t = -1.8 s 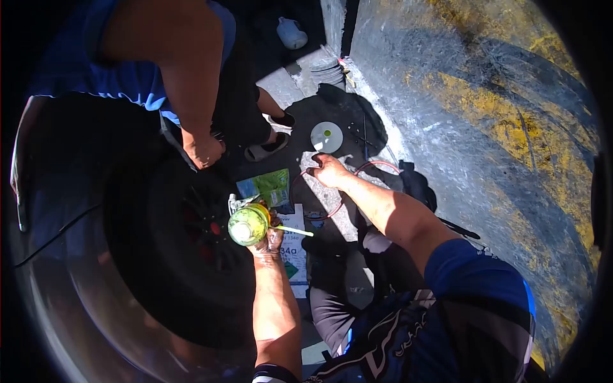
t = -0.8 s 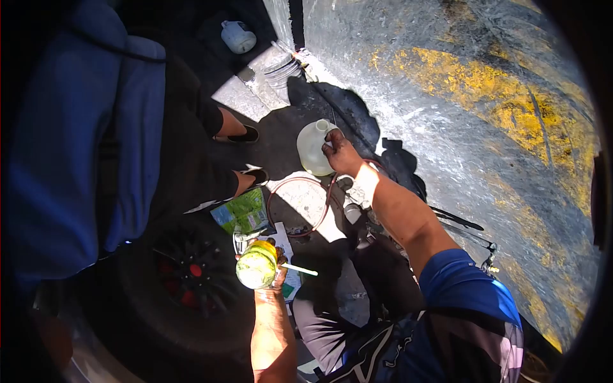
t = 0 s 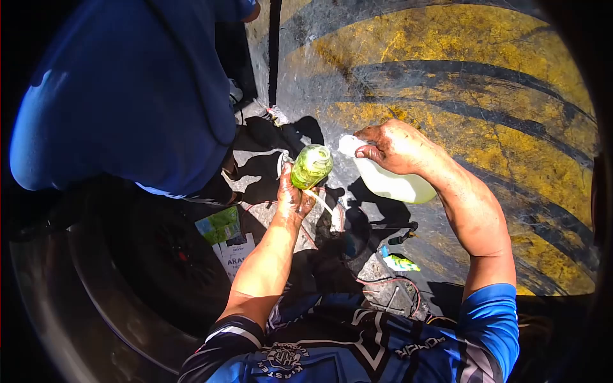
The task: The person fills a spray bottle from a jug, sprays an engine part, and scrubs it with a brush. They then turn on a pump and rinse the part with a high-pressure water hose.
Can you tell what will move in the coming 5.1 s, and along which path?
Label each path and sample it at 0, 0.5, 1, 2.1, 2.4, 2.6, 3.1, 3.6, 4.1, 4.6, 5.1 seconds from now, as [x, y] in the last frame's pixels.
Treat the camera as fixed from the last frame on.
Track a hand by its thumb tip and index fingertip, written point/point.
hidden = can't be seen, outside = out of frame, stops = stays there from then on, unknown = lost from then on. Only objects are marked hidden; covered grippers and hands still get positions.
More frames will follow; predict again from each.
clear green plastic spray bottle: [311, 167] [330, 176] [331, 174] [328, 173] [329, 172] [329, 173] [332, 173] [334, 175] [333, 176] [327, 176] [316, 172]
white trigger spray head with tube: [284, 165] [295, 172] [295, 174] [292, 170] [294, 170] [293, 170] [295, 171] [296, 173] [296, 174] [292, 175] [284, 171]
translucent white jug of green cleaner: [393, 177] [411, 200] [418, 192] [420, 182] [424, 182] [426, 184] [434, 185] [435, 188] [436, 187] [424, 183] [388, 175]
left hand: [284, 160]/[307, 155] [298, 170]/[320, 169] [299, 169]/[317, 171] [298, 168]/[315, 172] [300, 168]/[316, 172] [301, 168]/[317, 172] [303, 169]/[320, 172] [303, 171]/[321, 173] [304, 172]/[320, 176] [298, 172]/[313, 175] [288, 168]/[306, 169]
right hand: [361, 154]/[359, 141] [375, 174]/[372, 157] [372, 171]/[384, 161] [368, 168]/[380, 158] [373, 167]/[385, 157] [374, 168]/[387, 158] [382, 169]/[395, 158] [383, 172]/[396, 162] [381, 171]/[393, 162] [370, 170]/[384, 160] [345, 158]/[351, 145]

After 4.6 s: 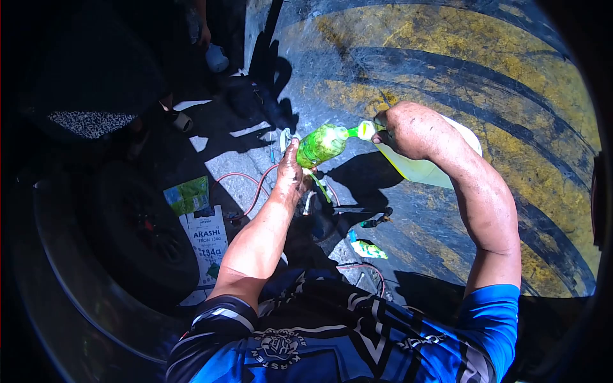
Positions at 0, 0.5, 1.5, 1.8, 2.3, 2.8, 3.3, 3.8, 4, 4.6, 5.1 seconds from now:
clear green plastic spray bottle: [322, 146] [310, 141] [248, 173] [243, 178] [268, 155] [338, 133] [407, 186] [419, 232] [430, 245] [420, 256] [436, 231]
white trigger spray head with tube: [285, 141] [276, 136] [238, 156] [235, 162] [261, 138] [319, 120] [369, 107] [490, 203] [466, 221] [461, 230] [478, 216]
translucent white jug of green cleaner: [426, 160] [390, 151] [267, 152] [260, 154] stops
left hand: [294, 138]/[307, 144] [281, 134]/[298, 138] [233, 166]/[246, 159] [229, 173]/[240, 165] [262, 148]/[269, 142] [315, 121]/[329, 126] [386, 114]/[382, 123] [494, 208]/[483, 207] [470, 236]/[461, 234] [461, 253]/[448, 241] [468, 235]/[468, 219]
right hand: [381, 139]/[393, 132] [355, 125]/[360, 114] [276, 149]/[278, 139] [267, 153]/[271, 145] [279, 142]/[278, 137] [338, 150]/[348, 118] [393, 199]/[411, 175] [405, 249]/[425, 224] [416, 259]/[434, 236] [413, 266]/[429, 231] [420, 247]/[442, 218]

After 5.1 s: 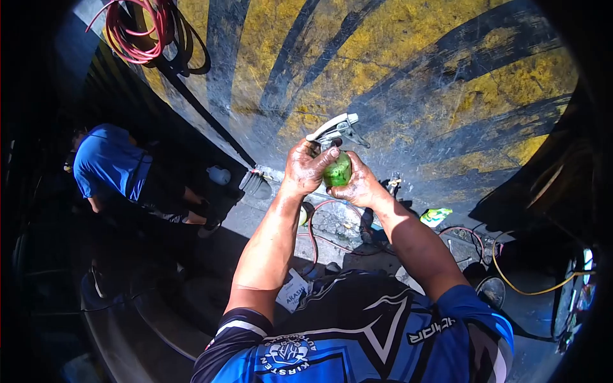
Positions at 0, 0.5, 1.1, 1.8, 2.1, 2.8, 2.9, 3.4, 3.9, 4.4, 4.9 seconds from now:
clear green plastic spray bottle: [337, 170] [381, 180] [513, 271] [527, 373] outside hidden hidden hidden hidden hidden hidden
white trigger spray head with tube: [333, 130] [371, 150] [534, 247] [544, 361] hidden hidden hidden hidden hidden hidden hidden
left hand: [337, 151]/[332, 141] [382, 165]/[383, 137] [532, 275]/[531, 256] [532, 375]/[534, 374] unknown
right hand: [330, 192]/[335, 157] [369, 205]/[386, 173] [500, 282]/[522, 262] [524, 372]/[532, 371] [525, 379]/outside unknown

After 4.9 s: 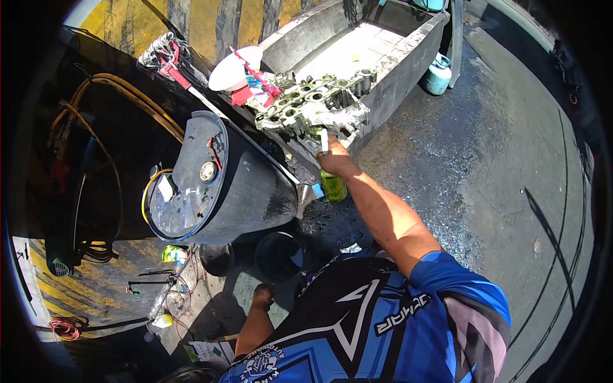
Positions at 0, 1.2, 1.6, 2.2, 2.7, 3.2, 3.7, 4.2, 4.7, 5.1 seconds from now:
clear green plastic spray bottle: [333, 184] [313, 183] [320, 182] [296, 171] [300, 169] [358, 140] [364, 126] [370, 119] [379, 122] [388, 117]
white trigger spray head with tube: [324, 141] [317, 138] [322, 138] [289, 125] [295, 123] [336, 100] [327, 96] [331, 93] [347, 88] [359, 81]
left hand: [273, 284]/[271, 283] [253, 274]/[252, 274] [253, 275]/[253, 272] [256, 271]/[257, 269] [258, 275]/[258, 270] [261, 267]/[261, 268] [296, 276]/[292, 269] [320, 299]/[312, 291] [319, 290]/[313, 282] [311, 284]/[307, 275]
right hand: [317, 153]/[323, 142] [309, 148]/[317, 140] [314, 149]/[321, 138] [280, 137]/[292, 128] [287, 134]/[299, 124] [333, 112]/[335, 99] [336, 109]/[330, 101] [336, 101]/[332, 97] [351, 97]/[345, 91] [363, 90]/[356, 83]

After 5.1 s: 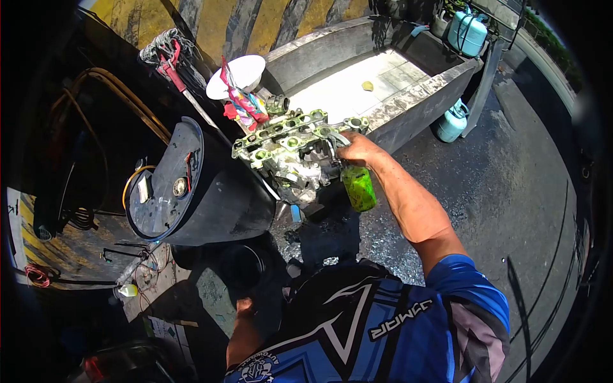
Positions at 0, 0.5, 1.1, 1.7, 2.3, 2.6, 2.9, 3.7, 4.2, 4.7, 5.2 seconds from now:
clear green plastic spray bottle: [358, 188] [362, 180] [363, 178] [376, 175] [366, 172] [364, 168] [214, 180] [159, 207] stops
white trigger spray head with tube: [338, 139] [336, 137] [348, 129] [358, 129] [333, 134] [330, 130] [166, 147] [132, 203] stops
small red brush: [189, 170] [189, 170] [189, 170] [189, 170] [189, 170] [189, 170] [189, 170] [190, 170] [199, 132] [295, 123] [292, 138]
left hand: [255, 309]/[254, 300] [256, 308]/[254, 297] [253, 296]/[251, 289] [249, 304]/[250, 292] [252, 317]/[248, 308] [243, 301]/[239, 294] [193, 252]/[182, 240] [160, 208]/[145, 206] [164, 214]/[143, 218] [285, 196]/[257, 175] [257, 249]/[241, 239]
right hand: [338, 152]/[336, 138] [338, 151]/[338, 140] [348, 145]/[350, 134] [358, 144]/[358, 134] [338, 148]/[338, 134] [339, 142]/[338, 123] [178, 158]/[177, 139] [190, 184]/[186, 183] [185, 132]/[182, 123] [294, 118]/[293, 114] [293, 133]/[288, 131]

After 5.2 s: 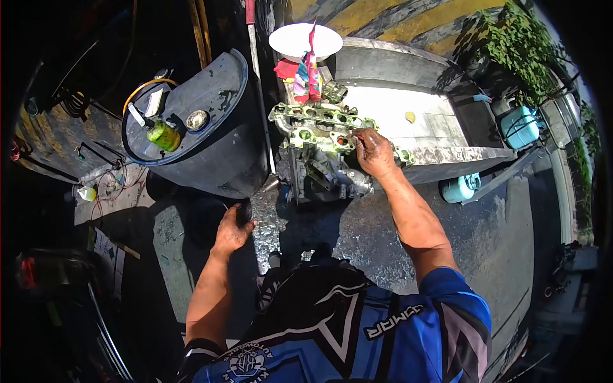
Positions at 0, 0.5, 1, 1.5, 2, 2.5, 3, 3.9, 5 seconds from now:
left hand: [254, 227]/[241, 209] [213, 295]/[213, 292] [202, 277]/[203, 274] [206, 264]/[206, 263] [204, 280]/[203, 278] [199, 271]/[200, 270] [201, 285]/[203, 273] [175, 237]/[174, 241] [173, 232]/[175, 230]
right hand: [360, 138]/[358, 134] [350, 139]/[349, 135] [361, 137]/[352, 140] [368, 135]/[359, 137] [350, 139]/[345, 139] [371, 136]/[363, 138] [366, 126]/[358, 130] [352, 141]/[348, 141] [356, 142]/[347, 141]

